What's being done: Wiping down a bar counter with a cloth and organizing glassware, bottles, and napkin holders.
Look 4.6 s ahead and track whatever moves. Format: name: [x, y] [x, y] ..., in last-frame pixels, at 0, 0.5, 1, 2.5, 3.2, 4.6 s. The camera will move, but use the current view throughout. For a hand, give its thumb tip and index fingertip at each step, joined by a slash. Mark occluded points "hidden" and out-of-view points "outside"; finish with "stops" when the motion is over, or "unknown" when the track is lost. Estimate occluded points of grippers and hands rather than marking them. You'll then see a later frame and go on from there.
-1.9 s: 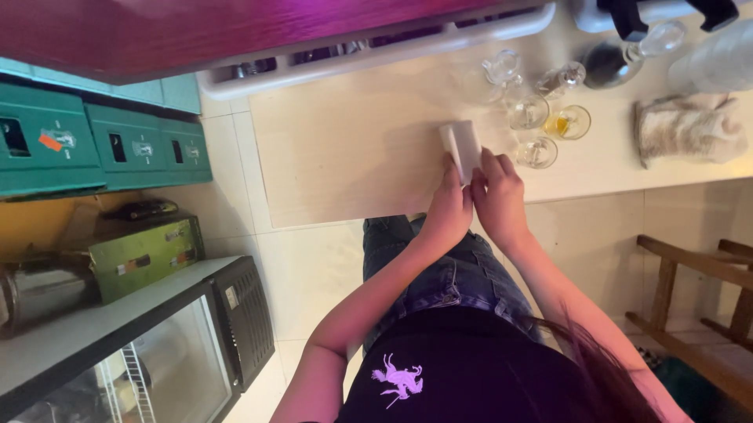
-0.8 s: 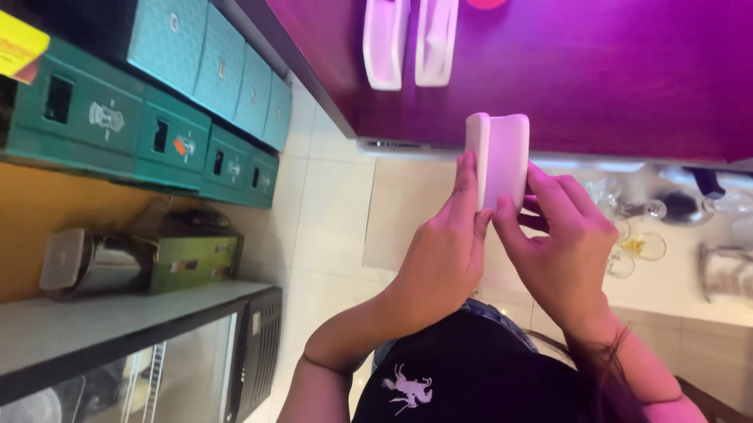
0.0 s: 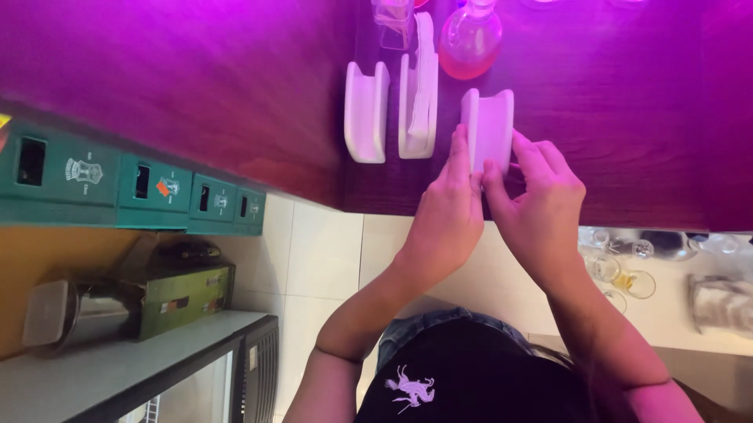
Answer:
empty white ceramic napkin holder: [487, 132] [478, 108] [477, 108] [503, 142] stops
clear plastic toothpick box: [393, 24] [393, 24] [393, 24] [393, 24] outside hidden
left hand: [479, 174]/[455, 123] [469, 148]/[447, 100] [431, 156]/[410, 136] [431, 145]/[403, 131] outside [414, 59]/[377, 27]
right hand: [489, 161]/[505, 126] [482, 127]/[499, 95] [482, 126]/[502, 90] [476, 116]/[512, 44] outside [417, 51]/[407, 7]

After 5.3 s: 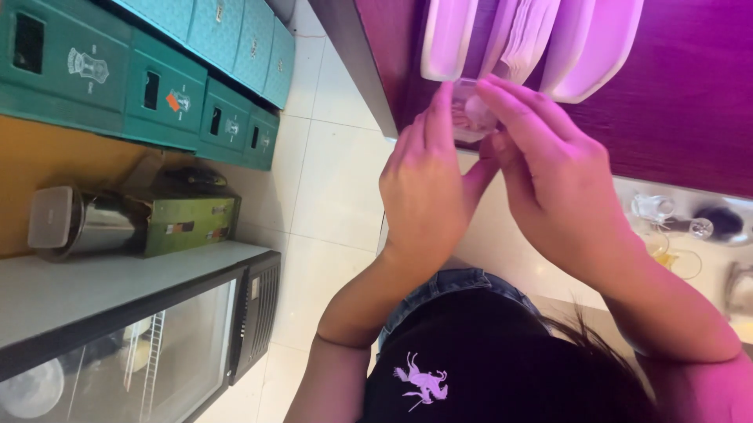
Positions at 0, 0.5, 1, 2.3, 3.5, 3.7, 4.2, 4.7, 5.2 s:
clear plastic toothpick box: [472, 112] [461, 103] [455, 99] outside stops
clear glass cruet: [647, 209] [647, 209] [647, 209] [647, 209] [602, 184] [601, 201] [676, 246] outside outside
left hand: [506, 149]/[447, 79] [488, 140]/[431, 75] [475, 125]/[419, 70] [638, 269]/[658, 240] [597, 197]/[601, 165] [601, 216]/[592, 179] [706, 269]/[671, 209] outside outside
right hand: [497, 138]/[482, 81] [501, 127]/[482, 75] [541, 100]/[532, 47] [746, 294]/outside [620, 198]/[626, 192] [625, 215]/[628, 207] [708, 263]/[721, 251] outside outside

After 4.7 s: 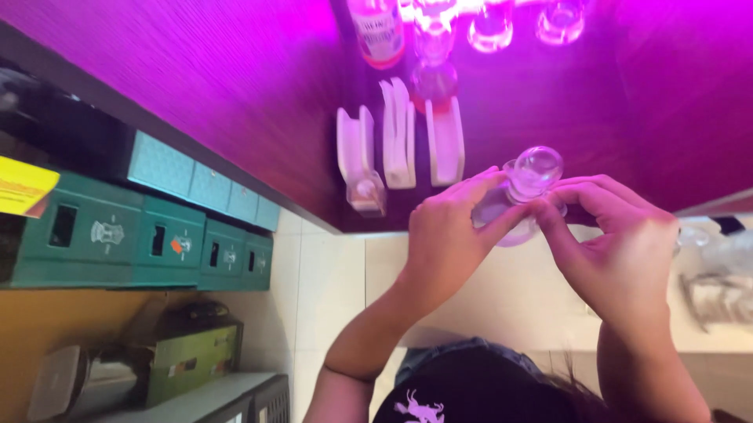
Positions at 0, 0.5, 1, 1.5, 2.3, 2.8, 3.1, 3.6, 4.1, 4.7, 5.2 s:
clear glass cruet: [518, 197] [496, 113] [470, 49] [464, 39] [439, 49] [432, 50] [432, 48] [432, 36] stops
glass cruet with red liquid: [434, 78] [434, 78] [434, 78] [413, 49] [394, 46] [380, 45] [378, 40] [373, 35] stops
left hand: [532, 210]/[502, 170] [502, 138]/[481, 111] [462, 58]/[444, 32] [434, 58]/[398, 15] [402, 48]/[369, 25] [392, 51]/[345, 25] [390, 50]/[332, 22] [411, 49]/[342, 8] [564, 232]/[571, 175] [567, 283]/[567, 246] [570, 272]/[568, 231]
right hand: [538, 203]/[548, 190] [506, 109]/[517, 107] [483, 44]/[492, 46] [477, 38]/[483, 35] [452, 46]/[465, 47] [445, 48]/[458, 45] [444, 46]/[456, 45] [459, 58]/[477, 26] [576, 210]/[586, 183] [627, 286]/[637, 276] [581, 293]/[611, 272]

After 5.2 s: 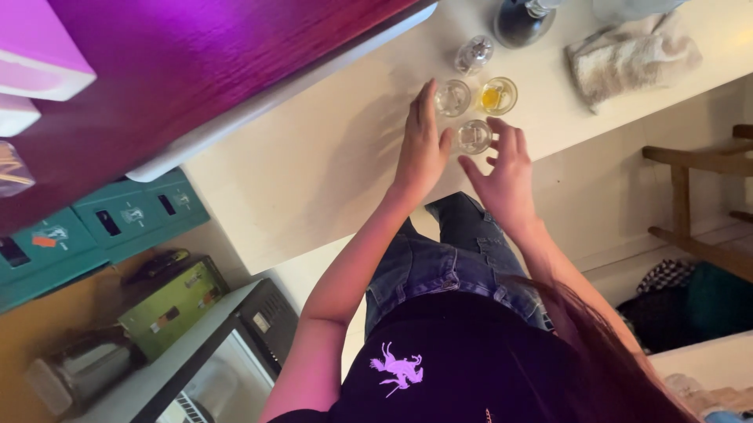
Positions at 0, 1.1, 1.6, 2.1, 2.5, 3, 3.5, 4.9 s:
clear shot glass: [452, 98] [347, 266] [155, 196] outside outside outside outside hidden
clear shot glass: [473, 136] [422, 210] [304, 100] outside outside outside outside outside
left hand: [450, 133]/[428, 81] [380, 285]/[329, 225] [229, 230]/[103, 149] [225, 27]/outside outside outside outside [461, 122]/[453, 80]
right hand: [461, 160]/[491, 120] [393, 239]/[419, 176] [269, 152]/[259, 56] [254, 5]/outside outside outside outside [477, 120]/[504, 77]

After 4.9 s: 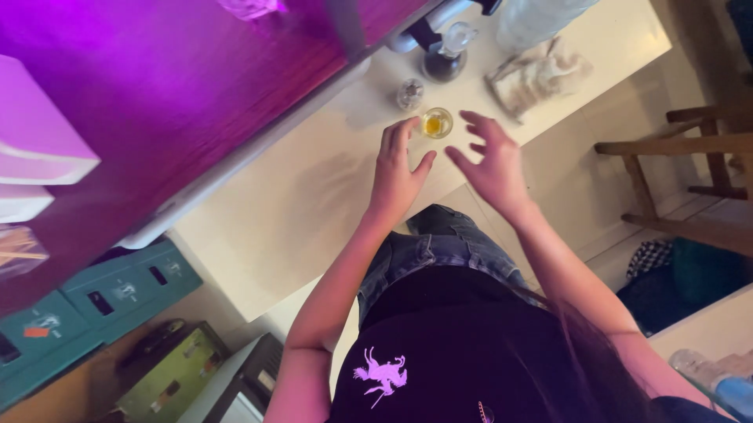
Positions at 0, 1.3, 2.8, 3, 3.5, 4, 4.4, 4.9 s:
shot glass with yellow bottom: [435, 123] [376, 164] [308, 20] stops
small glass shaker: [409, 94] [409, 94] [409, 94] [409, 94] [409, 94] [440, 91] [439, 143] [356, 213]
left hand: [433, 153]/[419, 120] [387, 198]/[339, 150] [335, 86]/[254, 31] [354, 126]/[299, 88] [433, 141]/[416, 106] [452, 102]/[430, 75] [446, 159]/[425, 126] [393, 218]/[333, 178]
right hand: [446, 150]/[462, 111] [379, 197]/[392, 126] [348, 164]/[365, 117] [384, 156]/[408, 113] [459, 125]/[482, 90] [458, 130]/[470, 93] [444, 158]/[452, 121] [362, 227]/[361, 181]

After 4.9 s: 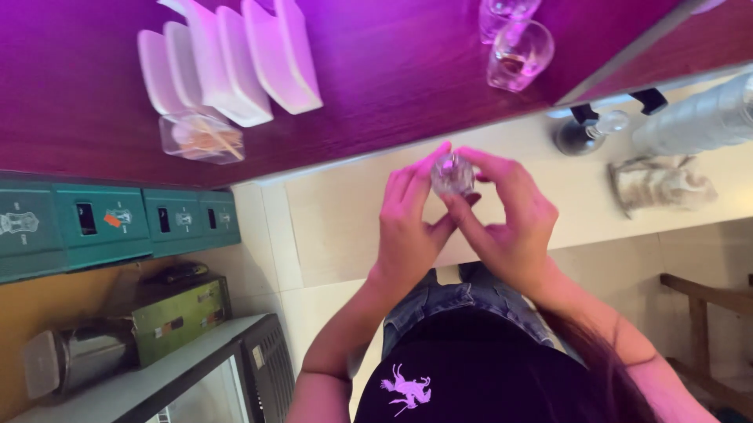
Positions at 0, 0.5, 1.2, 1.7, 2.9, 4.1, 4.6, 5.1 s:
small glass shaker: [452, 175] [399, 68] outside outside outside hidden hidden hidden
glass cruet with dark sauce: [584, 134] [584, 134] [584, 134] [584, 134] [584, 134] [584, 134] [582, 103] [562, 143]
left hand: [471, 200]/[445, 144] [415, 109]/[381, 52] outside outside outside [586, 160]/[570, 120] [596, 128]/[558, 90] [568, 165]/[542, 123]
right hand: [447, 192]/[469, 150] [398, 85]/[414, 25] [357, 24]/outside outside [386, 89]/[383, 33] [632, 160]/[655, 136] [576, 132]/[620, 88] [571, 158]/[593, 129]

